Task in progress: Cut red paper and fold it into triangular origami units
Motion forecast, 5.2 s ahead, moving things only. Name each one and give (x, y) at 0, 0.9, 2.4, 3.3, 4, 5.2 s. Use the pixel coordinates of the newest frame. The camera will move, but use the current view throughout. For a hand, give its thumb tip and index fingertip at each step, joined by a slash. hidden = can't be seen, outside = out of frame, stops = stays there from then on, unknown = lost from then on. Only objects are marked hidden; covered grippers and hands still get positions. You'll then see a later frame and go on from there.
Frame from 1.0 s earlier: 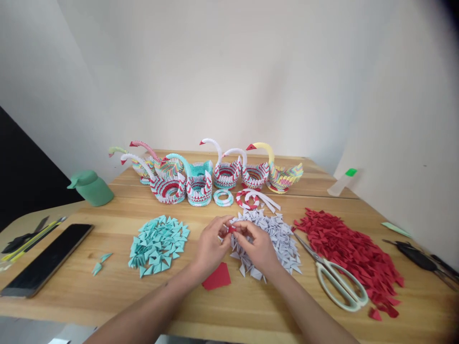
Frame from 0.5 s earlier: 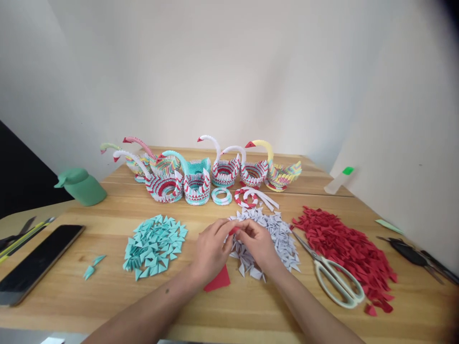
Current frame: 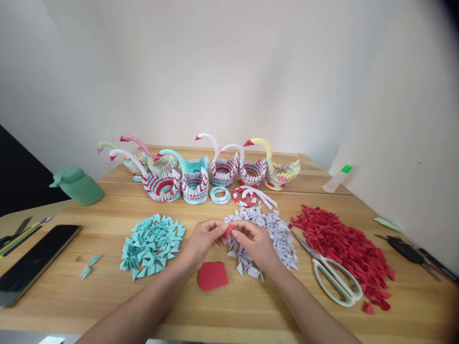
left hand: (229, 224)/(229, 233) (230, 227)/(228, 237) (233, 229)/(232, 235) (232, 227)/(233, 222) (233, 234)/(237, 232) (229, 230)/(232, 234)

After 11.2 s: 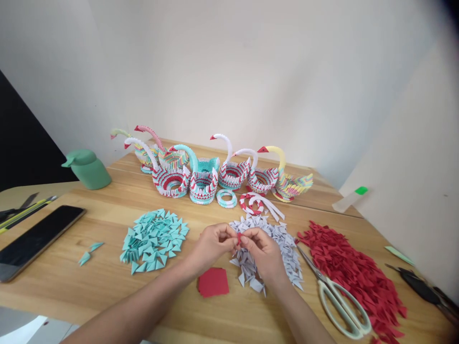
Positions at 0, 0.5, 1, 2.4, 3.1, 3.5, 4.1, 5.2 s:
small folded red paper piece: (239, 238) (241, 232) (240, 237) (239, 235) (241, 238) (242, 236) (242, 236) (233, 229)
left hand: (241, 243)/(237, 242) (245, 238)/(240, 235) (239, 241)/(238, 244) (242, 235)/(237, 242) (245, 241)/(248, 239) (240, 238)/(244, 237) (240, 237)/(239, 243) (232, 225)/(233, 226)
right hand: (242, 236)/(242, 240) (243, 233)/(243, 236) (242, 237)/(241, 238) (244, 238)/(240, 238) (245, 239)/(243, 236) (244, 238)/(241, 237) (244, 239)/(241, 239) (285, 247)/(276, 237)

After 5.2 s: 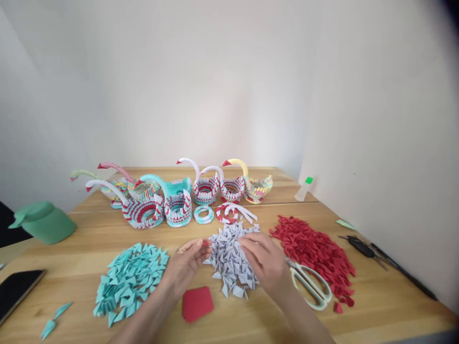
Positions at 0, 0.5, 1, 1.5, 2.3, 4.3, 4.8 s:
small folded red paper piece: (205, 245) (204, 238) (200, 242) (198, 243) (194, 246) stops
white-handled scissors: (302, 274) (280, 276) (258, 277) (233, 278) (224, 278) hidden hidden
left hand: (203, 242)/(206, 242) (202, 233)/(203, 236) (197, 237)/(198, 241) (195, 237)/(198, 242) (193, 236)/(196, 244) (190, 236)/(193, 229) (191, 237)/(194, 229)

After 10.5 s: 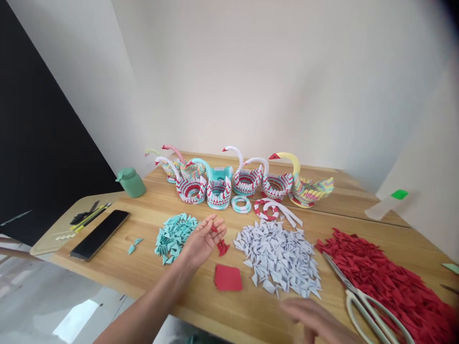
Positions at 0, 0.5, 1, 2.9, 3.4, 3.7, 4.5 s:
small folded red paper piece: (214, 227) (210, 228) (220, 236) (217, 242) hidden hidden hidden
flat red paper sheet: (228, 278) (228, 278) (228, 278) (228, 278) (225, 276) (226, 275) (259, 241)
left hand: (215, 220)/(214, 216) (211, 220)/(211, 216) (220, 229)/(223, 227) (215, 242)/(219, 242) (225, 251)/(231, 247) (222, 246)/(229, 245) (256, 234)/(251, 240)

